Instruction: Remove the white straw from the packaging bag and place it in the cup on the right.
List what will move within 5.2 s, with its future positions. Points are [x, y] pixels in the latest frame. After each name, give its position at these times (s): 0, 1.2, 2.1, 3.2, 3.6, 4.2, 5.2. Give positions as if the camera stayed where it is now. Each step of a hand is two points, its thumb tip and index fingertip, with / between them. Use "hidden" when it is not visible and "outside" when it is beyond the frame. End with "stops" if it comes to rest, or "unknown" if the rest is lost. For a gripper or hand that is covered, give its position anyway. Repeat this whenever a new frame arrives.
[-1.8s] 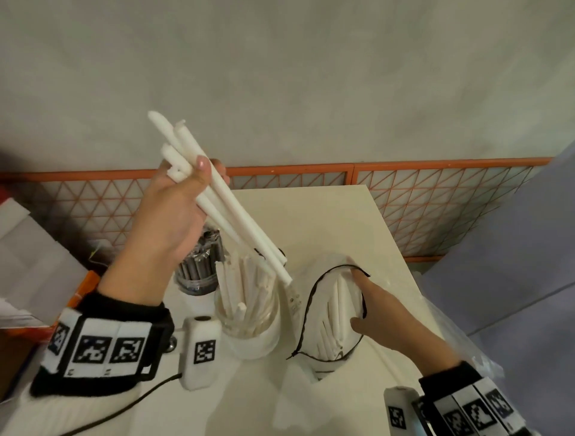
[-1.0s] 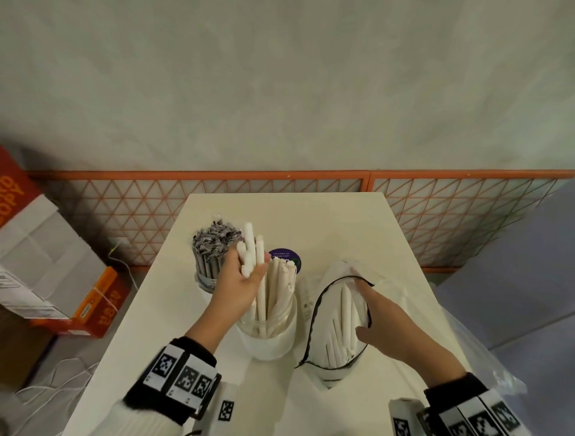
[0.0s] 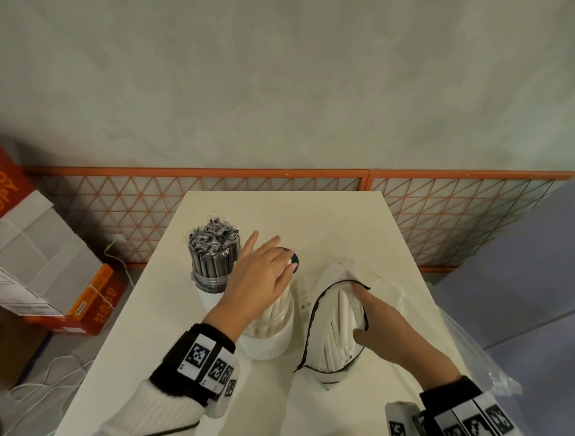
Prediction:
clear plastic bag with black zip edge: [333, 325] [333, 328] [335, 327] [351, 321] [351, 323] [348, 332] [333, 326]
bunch of white wrapped straws: hidden hidden hidden hidden [343, 345] [339, 289] [264, 273]
left hand: [296, 266]/[292, 255] [285, 265]/[269, 253] [281, 256]/[288, 238] [325, 343]/[342, 342] [338, 336]/[353, 337] [342, 254]/[353, 266] [274, 247]/[269, 250]
right hand: [352, 330]/[344, 279] [355, 330]/[345, 281] [358, 330]/[347, 283] [382, 356]/[363, 303] [383, 357]/[365, 305] [374, 344]/[364, 292] [362, 340]/[351, 290]

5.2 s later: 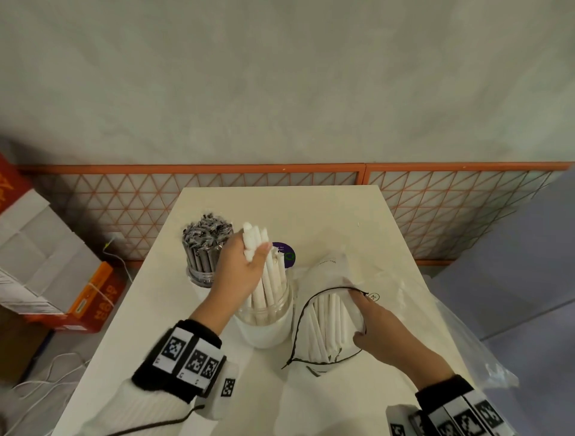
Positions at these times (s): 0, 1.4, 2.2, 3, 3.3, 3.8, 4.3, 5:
clear plastic bag with black zip edge: [328, 319] [341, 313] [340, 312] [341, 324] [332, 324] stops
bunch of white wrapped straws: hidden hidden [334, 337] [335, 323] [292, 237] [254, 238] [261, 253] hidden
left hand: [268, 242]/[263, 245] [312, 335]/[324, 333] [320, 342]/[334, 337] [351, 309]/[342, 307] [298, 197]/[297, 205] [264, 203]/[262, 205] [279, 235]/[273, 231] [273, 255]/[282, 239]
right hand: [356, 332]/[346, 284] [369, 343]/[350, 290] [369, 353]/[345, 302] [368, 345]/[356, 293] [362, 342]/[351, 290] [358, 342]/[347, 290] [360, 342]/[348, 293] [358, 339]/[345, 286]

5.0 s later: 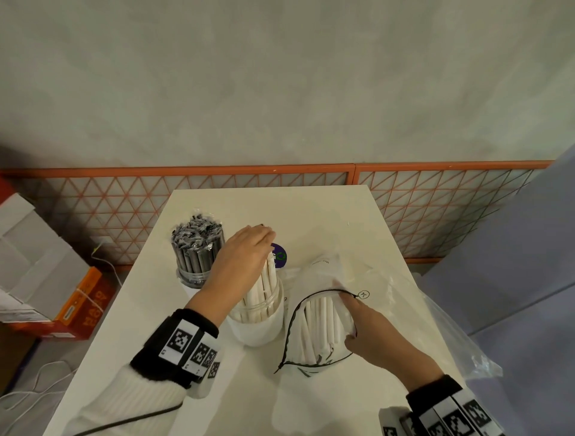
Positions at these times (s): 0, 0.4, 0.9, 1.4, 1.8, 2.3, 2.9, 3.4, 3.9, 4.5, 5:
clear plastic bag with black zip edge: [320, 319] [320, 319] [328, 319] [328, 315] [328, 315] [331, 313] [328, 316] [332, 313] [330, 318] [322, 318] [323, 319]
bunch of white wrapped straws: hidden hidden hidden hidden hidden hidden [326, 338] [332, 333] [300, 267] [228, 231] [240, 237]
left hand: [263, 254]/[271, 238] [278, 265]/[273, 255] [325, 310]/[325, 311] [302, 335]/[306, 328] [303, 348]/[319, 344] [310, 325]/[320, 324] [309, 336]/[319, 333] [324, 336]/[338, 331] [301, 223]/[306, 235] [235, 194]/[226, 189] [257, 210]/[248, 205]
right hand: [347, 335]/[334, 283] [346, 333]/[332, 280] [347, 331]/[331, 281] [366, 346]/[338, 293] [362, 350]/[336, 301] [362, 351]/[337, 295] [366, 368]/[345, 297] [357, 355]/[345, 288] [354, 337]/[340, 283] [346, 336]/[333, 281] [348, 341]/[338, 288]

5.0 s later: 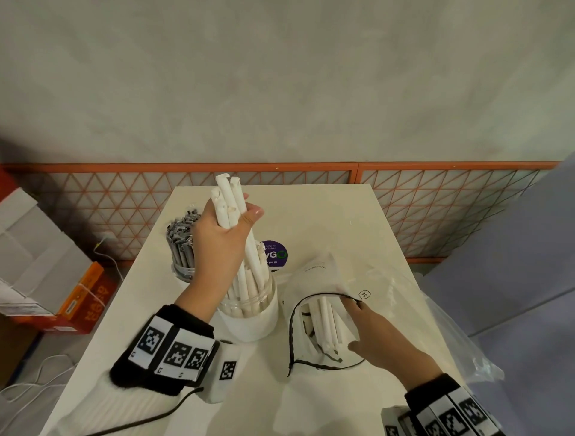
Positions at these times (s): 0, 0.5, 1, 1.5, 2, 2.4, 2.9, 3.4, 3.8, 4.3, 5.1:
clear plastic bag with black zip edge: [323, 319] [323, 319] [321, 318] [316, 315] [319, 313] [318, 314] [324, 315] [338, 307] [350, 302] [347, 302] [310, 305]
bunch of white wrapped straws: [240, 236] [255, 251] [244, 260] hidden hidden hidden hidden hidden hidden hidden hidden
bunch of white wrapped straws: hidden hidden hidden hidden hidden hidden hidden hidden hidden [334, 338] [198, 216]
left hand: [258, 208]/[249, 204] [275, 235]/[272, 227] [254, 224]/[229, 187] [270, 252]/[271, 233] [274, 278]/[267, 231] [273, 269]/[277, 251] [287, 287]/[286, 256] [332, 328]/[339, 317] [335, 323]/[341, 317] [334, 325]/[337, 329] [191, 158]/[192, 175]
right hand: [348, 341]/[339, 288] [344, 339]/[337, 288] [342, 338]/[334, 287] [338, 336]/[330, 283] [337, 335]/[332, 283] [338, 334]/[332, 285] [343, 336]/[337, 280] [370, 333]/[345, 287] [379, 339]/[354, 294] [378, 340]/[354, 294] [333, 318]/[331, 313]

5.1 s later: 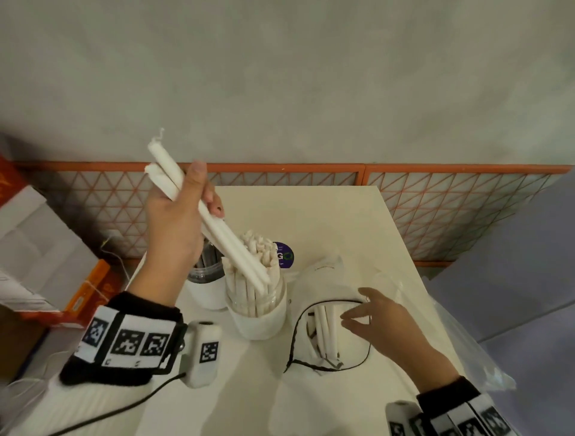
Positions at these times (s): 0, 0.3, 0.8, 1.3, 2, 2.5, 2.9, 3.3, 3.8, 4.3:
bunch of white wrapped straws: [208, 218] [171, 198] [175, 197] [187, 205] [166, 220] [189, 209] [183, 200] [169, 207] [182, 236] [205, 241]
left hand: [203, 159]/[203, 177] [167, 143]/[161, 164] [184, 147]/[174, 168] [194, 160]/[184, 177] [161, 170]/[157, 189] [186, 155]/[183, 172] [172, 142]/[171, 162] [162, 145]/[156, 166] [178, 187]/[174, 201] [228, 225]/[209, 227]
right hand: [341, 322]/[339, 317] [311, 299]/[307, 280] [245, 290]/[237, 269] [239, 283]/[243, 275] [240, 289]/[246, 273] [243, 289]/[246, 274] [243, 289]/[246, 275] [243, 286]/[237, 278] [251, 278]/[237, 256] [246, 279]/[245, 244]

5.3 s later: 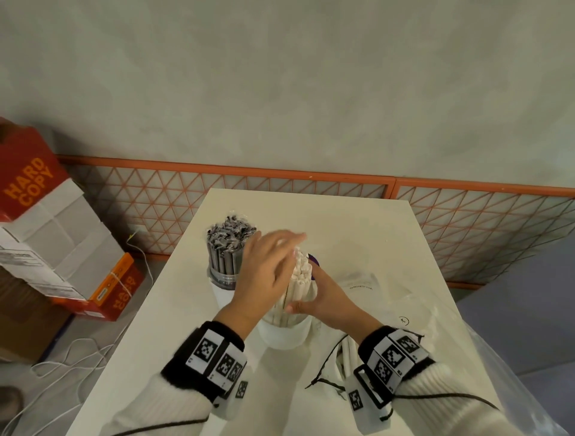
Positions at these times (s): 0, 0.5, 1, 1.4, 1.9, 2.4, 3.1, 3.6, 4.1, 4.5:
clear plastic bag with black zip edge: [364, 325] [364, 325] [364, 325] [364, 325] [386, 334] [385, 333] [368, 342] [351, 347] stops
bunch of white wrapped straws: [347, 358] [347, 358] [347, 358] [347, 358] [347, 358] [358, 360] [355, 285] [309, 248] [293, 266] [338, 265]
left hand: [295, 251]/[302, 234] [287, 269]/[292, 259] [292, 280]/[290, 251] [354, 362]/[360, 366] [349, 359]/[367, 353] [360, 347]/[369, 351] [375, 253]/[370, 263] [342, 200]/[333, 208] [304, 210]/[306, 170] [290, 233]/[293, 214]
right hand: [283, 307]/[292, 257] [288, 293]/[297, 262] [349, 296]/[338, 286] [384, 349]/[385, 323] [399, 375]/[383, 334] [416, 376]/[399, 331] [418, 361]/[397, 314] [342, 320]/[350, 260] [261, 307]/[262, 298] [302, 270]/[307, 272]

